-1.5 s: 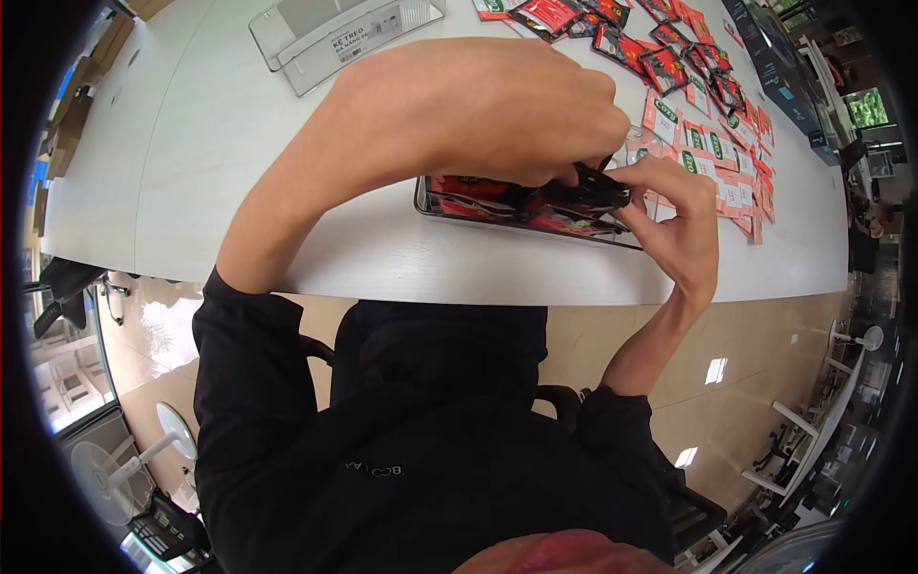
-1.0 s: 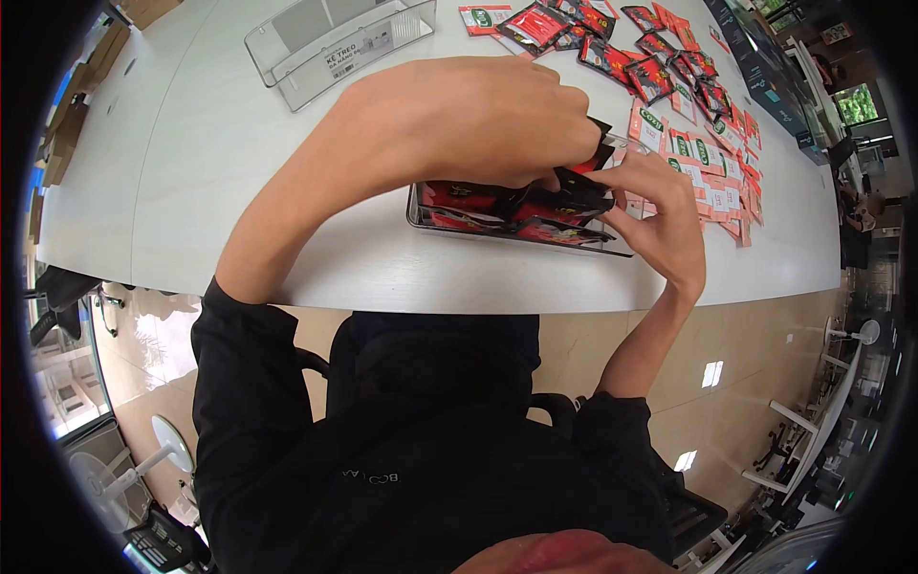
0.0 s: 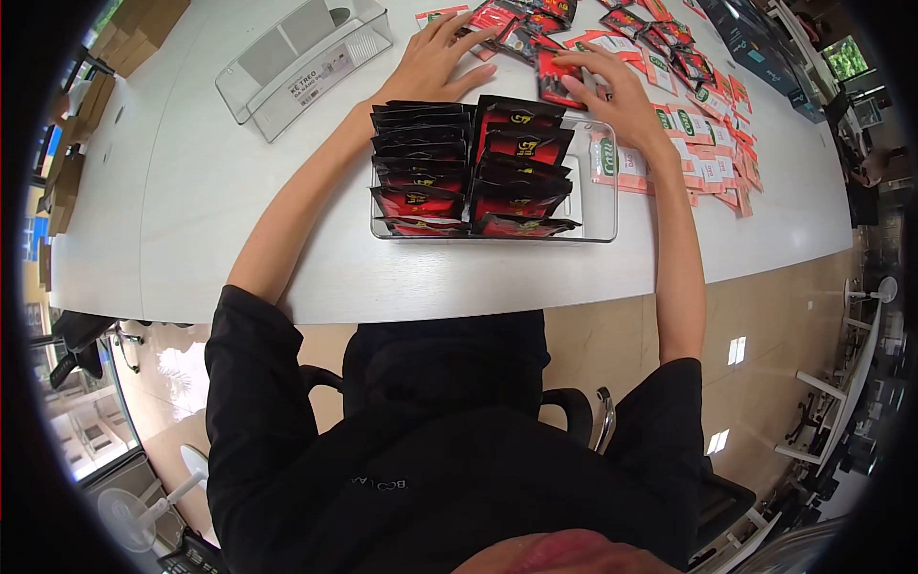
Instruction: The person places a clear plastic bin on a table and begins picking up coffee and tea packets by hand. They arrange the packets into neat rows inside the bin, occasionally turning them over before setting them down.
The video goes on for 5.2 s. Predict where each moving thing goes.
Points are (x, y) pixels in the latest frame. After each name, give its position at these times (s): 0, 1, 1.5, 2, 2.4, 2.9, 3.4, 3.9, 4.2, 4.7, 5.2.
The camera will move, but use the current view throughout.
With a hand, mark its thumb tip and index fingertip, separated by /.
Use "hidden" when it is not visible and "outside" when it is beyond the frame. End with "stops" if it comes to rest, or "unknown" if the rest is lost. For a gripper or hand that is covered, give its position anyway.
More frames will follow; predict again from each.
stack of red and black coffee packets: (565, 77) (594, 55) (568, 73) (556, 72) (569, 63) (549, 67) (551, 68) (559, 67) (551, 70) (542, 87) (556, 69)
left hand: (489, 73)/(489, 36) (496, 91)/(485, 55) (456, 26)/(446, 28) (470, 44)/(472, 20) (480, 83)/(486, 31) (474, 56)/(473, 52) (493, 96)/(489, 70) (479, 51)/(472, 42) (482, 56)/(477, 44) (493, 81)/(490, 64) (495, 87)/(484, 60)
right hand: (562, 89)/(564, 56) (577, 66)/(595, 20) (558, 89)/(569, 32) (541, 97)/(554, 47) (552, 77)/(577, 41) (540, 91)/(555, 52) (535, 87)/(561, 38) (554, 79)/(569, 30) (560, 80)/(551, 34) (533, 118)/(542, 34) (544, 84)/(567, 50)

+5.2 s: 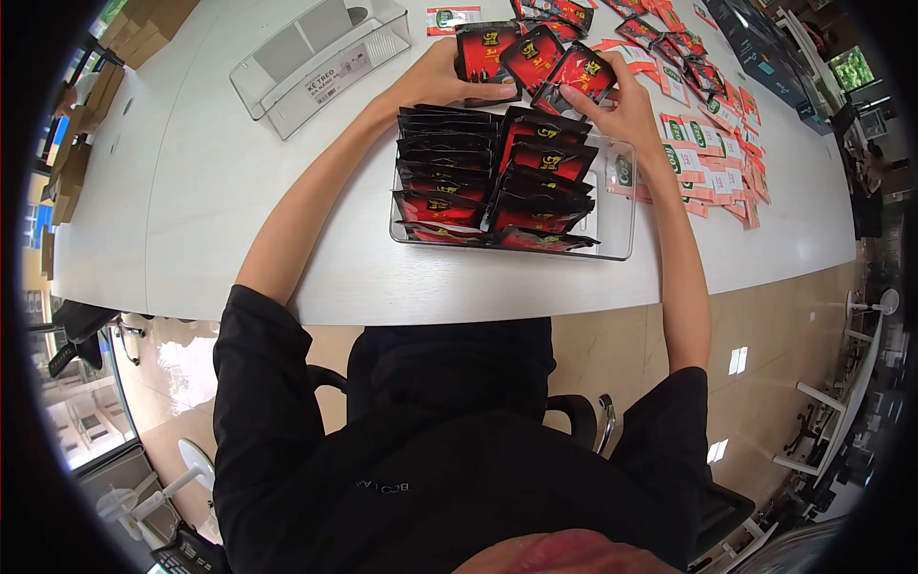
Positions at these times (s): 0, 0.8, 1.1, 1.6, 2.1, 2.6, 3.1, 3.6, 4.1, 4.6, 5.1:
stack of red and black coffee packets: (574, 77) (536, 83) (553, 75) (537, 75) (564, 73) (547, 71) (525, 82) (542, 86) (647, 42) (664, 132) (620, 146)
left hand: (513, 93)/(503, 66) (510, 73)/(499, 61) (514, 90)/(505, 69) (513, 99)/(513, 62) (508, 74)/(502, 50) (511, 91)/(512, 58) (516, 112)/(505, 74) (515, 113)/(521, 74) (493, 43)/(501, 52) (495, 41)/(496, 55) (494, 42)/(495, 57)
right hand: (562, 92)/(584, 59) (542, 110)/(561, 63) (560, 92)/(584, 53) (555, 94)/(559, 78) (580, 78)/(594, 66) (567, 81)/(585, 73) (546, 118)/(549, 91) (547, 107)/(556, 78) (649, 56)/(650, 55) (659, 150)/(687, 123) (612, 182)/(631, 125)

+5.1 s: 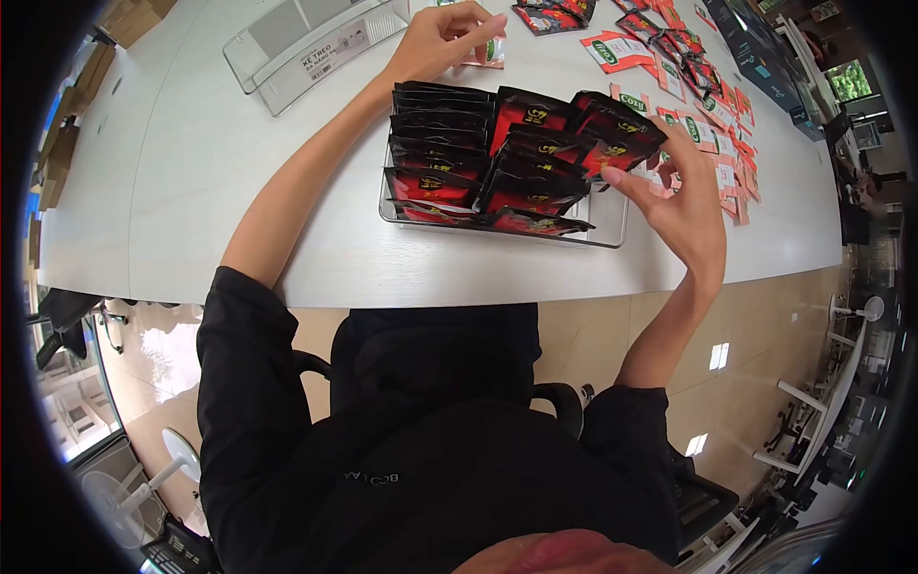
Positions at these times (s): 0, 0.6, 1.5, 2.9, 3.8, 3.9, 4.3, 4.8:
stack of red and black coffee packets: (617, 136) (597, 152) (605, 160) stops
stack of red and black coffee packets: (554, 13) (554, 13) (554, 13) (550, 55) (551, 46) (548, 48) (534, 47) (539, 44)
left hand: (497, 25)/(496, 41) (484, 11)/(474, 14) (498, 34)/(491, 28) (510, 85)/(505, 42) (491, 42)/outside (487, 32)/outside (463, 17)/outside (507, 62)/(503, 29)
right hand: (610, 170)/(631, 115) (588, 180)/(595, 125) (562, 55)/(571, 26) (560, 63)/(589, 27) (548, 60)/(581, 2) (548, 63)/(580, 4) (539, 76)/(557, 16) (534, 65)/(564, 15)

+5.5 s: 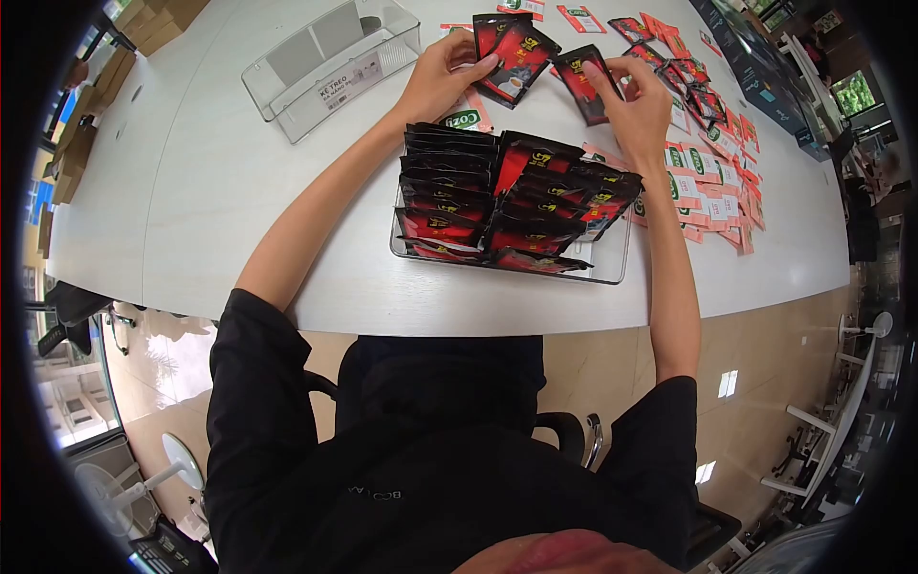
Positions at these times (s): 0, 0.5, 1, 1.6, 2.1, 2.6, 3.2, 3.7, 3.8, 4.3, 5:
stack of red and black coffee packets: (516, 60) (520, 71) (507, 57) (527, 82) (527, 80) (535, 83) (510, 97) (513, 75) (513, 73) (519, 69) (532, 77)
left hand: (497, 62)/(491, 52) (496, 62)/(489, 45) (477, 47)/(463, 30) (506, 74)/(497, 57) (507, 71)/(500, 62) (521, 95)/(520, 72) (481, 117)/(519, 80) (515, 98)/(505, 66) (514, 94)/(503, 62) (503, 87)/(499, 46) (505, 96)/(504, 73)
right hand: (583, 73)/(597, 71) (592, 66)/(602, 60) (563, 90)/(579, 82) (541, 105)/(561, 80) (522, 124)/(554, 83) (551, 86)/(568, 61) (528, 111)/(529, 70) (532, 104)/(535, 75) (529, 104)/(537, 75) (526, 111)/(538, 88) (533, 107)/(554, 73)

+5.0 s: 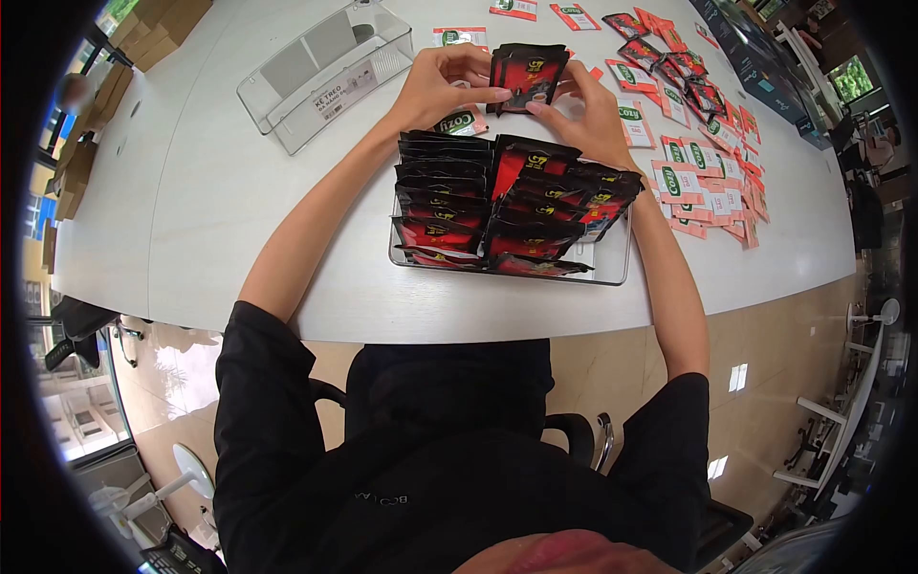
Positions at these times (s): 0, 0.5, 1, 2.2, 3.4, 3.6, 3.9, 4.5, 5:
left hand: (501, 98)/(498, 76) (502, 100)/(494, 86) (499, 91)/(496, 86) (498, 75)/(491, 74) (495, 68)/(487, 69) (493, 68)/(485, 68) (492, 68)/(485, 68) (495, 73)/(490, 68) (500, 94)/(488, 88)
right hand: (529, 108)/(549, 73) (528, 118)/(545, 90) (550, 104)/(554, 81) (562, 82)/(572, 78) (590, 188)/(591, 159) (629, 198)/(633, 179) (628, 210)/(624, 190) (541, 207)/(529, 170) (557, 110)/(561, 77)

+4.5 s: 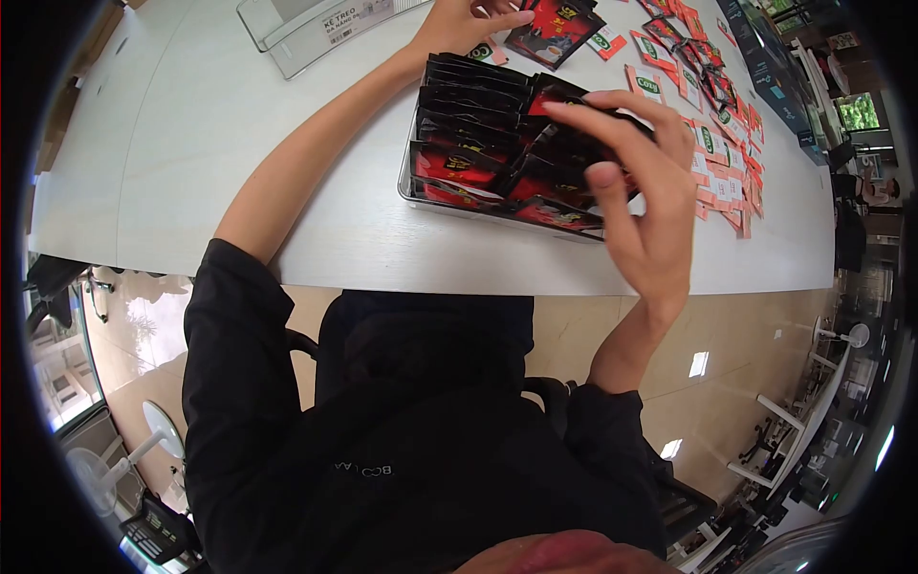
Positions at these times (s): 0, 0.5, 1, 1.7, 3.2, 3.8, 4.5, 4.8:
stack of red and black coffee packets: (625, 145) (632, 167) stops
stack of red and black coffee packets: (555, 29) (563, 41) (561, 55) (546, 52) (544, 55) (556, 61) (569, 46) (611, 25)
left hand: (525, 20)/(518, 15) (525, 42)/(512, 34) (537, 45)/(524, 38) (539, 40)/(523, 39) (542, 42)/(520, 38) (530, 66)/(522, 55) (537, 42)/(513, 40) (584, 6)/outside
right hand: (583, 154)/(575, 114) (582, 67)/(592, 37) (598, 62)/(607, 45) (705, 41)/(708, 26) (666, 88)/(678, 55) (593, 54)/(587, 54) (606, 49)/(606, 38) (652, 45)/(655, 29)

